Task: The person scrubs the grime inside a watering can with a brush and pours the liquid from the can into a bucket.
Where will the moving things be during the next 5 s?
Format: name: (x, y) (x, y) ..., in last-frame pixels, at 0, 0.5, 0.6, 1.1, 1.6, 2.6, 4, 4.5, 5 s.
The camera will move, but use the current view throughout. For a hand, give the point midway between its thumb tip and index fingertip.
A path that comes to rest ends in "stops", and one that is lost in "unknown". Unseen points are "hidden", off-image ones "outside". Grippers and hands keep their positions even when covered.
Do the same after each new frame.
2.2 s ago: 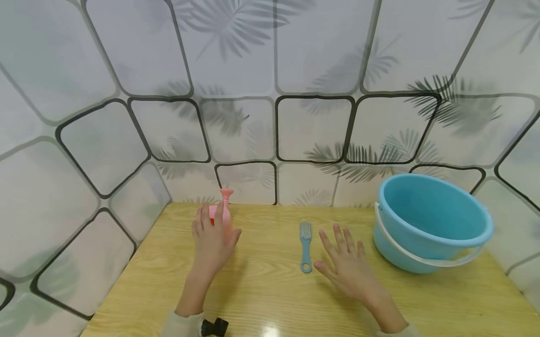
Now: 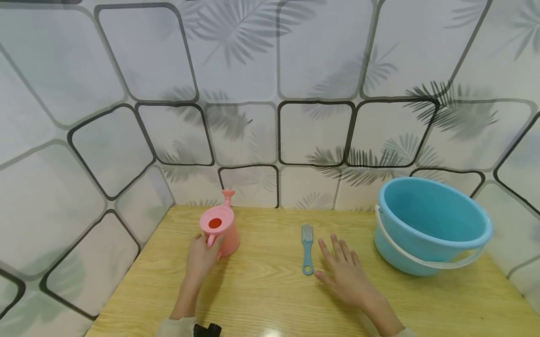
pink watering can: (220, 229) (221, 229) (221, 229) (221, 228) (222, 226) (229, 218) (241, 213) (234, 214) (236, 215)
blue scrub brush: (308, 248) (308, 248) (308, 248) (308, 248) (308, 248) (307, 248) (311, 252) (313, 247) (315, 233)
left hand: (220, 239) (221, 242) (221, 241) (223, 239) (223, 238) (229, 233) (239, 233) stops

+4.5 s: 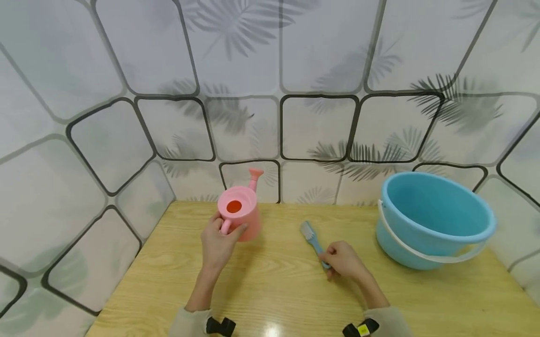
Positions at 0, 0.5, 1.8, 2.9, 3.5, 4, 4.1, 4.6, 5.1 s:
pink watering can: (240, 212) (241, 212) (267, 213) (289, 219) (286, 217) (289, 218) stops
blue scrub brush: (316, 243) (318, 229) (334, 205) (322, 222) (312, 212) (301, 211) (300, 211) (292, 222) (297, 229)
left hand: (238, 229) (239, 230) (266, 232) (287, 237) (283, 235) (285, 235) (285, 237) (287, 241) (285, 242)
right hand: (323, 258) (327, 240) (358, 214) (343, 220) (330, 203) (308, 199) (307, 201) (292, 218) (302, 231)

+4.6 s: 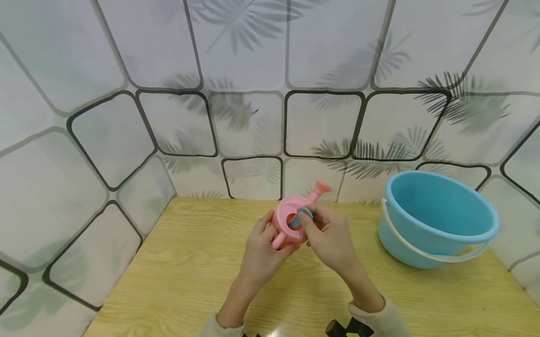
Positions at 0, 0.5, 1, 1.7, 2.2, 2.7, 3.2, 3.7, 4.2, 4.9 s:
blue scrub brush: (299, 220) (303, 227) (303, 233) (303, 230) (303, 232) (302, 230) (302, 232) (303, 233) (303, 233) (310, 230)
right hand: (298, 216) (308, 229) (304, 234) (314, 239) (313, 242) (313, 240) (311, 242) (311, 243) (310, 242) (317, 237)

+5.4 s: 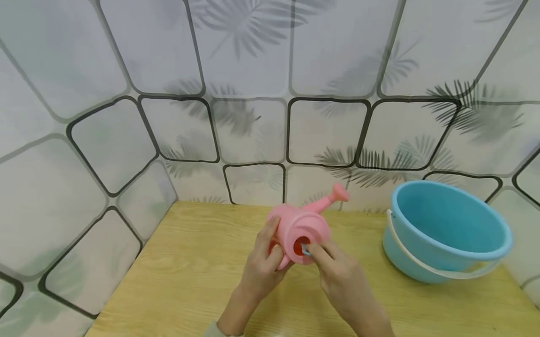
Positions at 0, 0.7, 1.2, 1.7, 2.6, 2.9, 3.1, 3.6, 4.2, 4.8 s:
pink watering can: (301, 233) (300, 233) (302, 233) (303, 234) (304, 236) (307, 238) (306, 236) (311, 240) (303, 238) (309, 238)
left hand: (288, 253) (287, 256) (291, 256) (292, 257) (293, 259) (294, 262) (294, 259) (300, 262) (293, 262) (300, 263)
right hand: (309, 251) (319, 251) (315, 254) (321, 253) (330, 258) (324, 262) (313, 256) (327, 255) (322, 256) (318, 254)

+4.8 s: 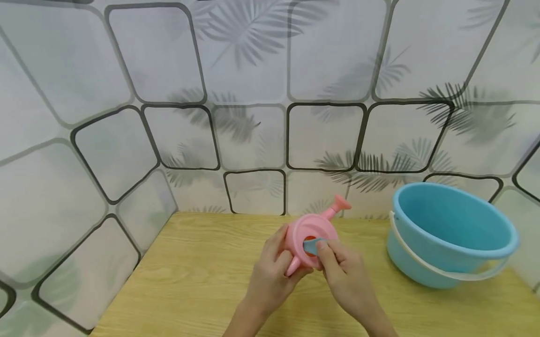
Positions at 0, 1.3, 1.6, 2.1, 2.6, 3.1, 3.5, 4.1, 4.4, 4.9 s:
right hand: (320, 252) (322, 254) (328, 254) (327, 254) (333, 254) (335, 254) (318, 249) (325, 244) stops

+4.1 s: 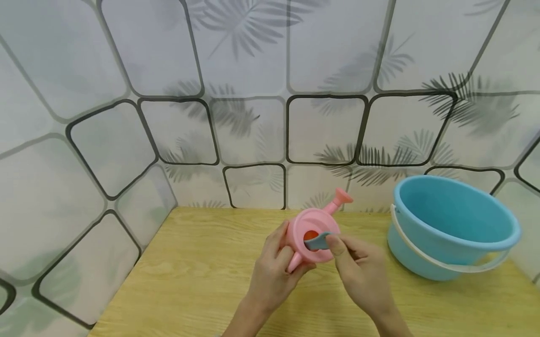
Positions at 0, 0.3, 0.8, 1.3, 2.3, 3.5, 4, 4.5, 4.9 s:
right hand: (326, 240) (329, 239) (329, 241) (330, 240) (323, 247) (330, 244) (340, 248) stops

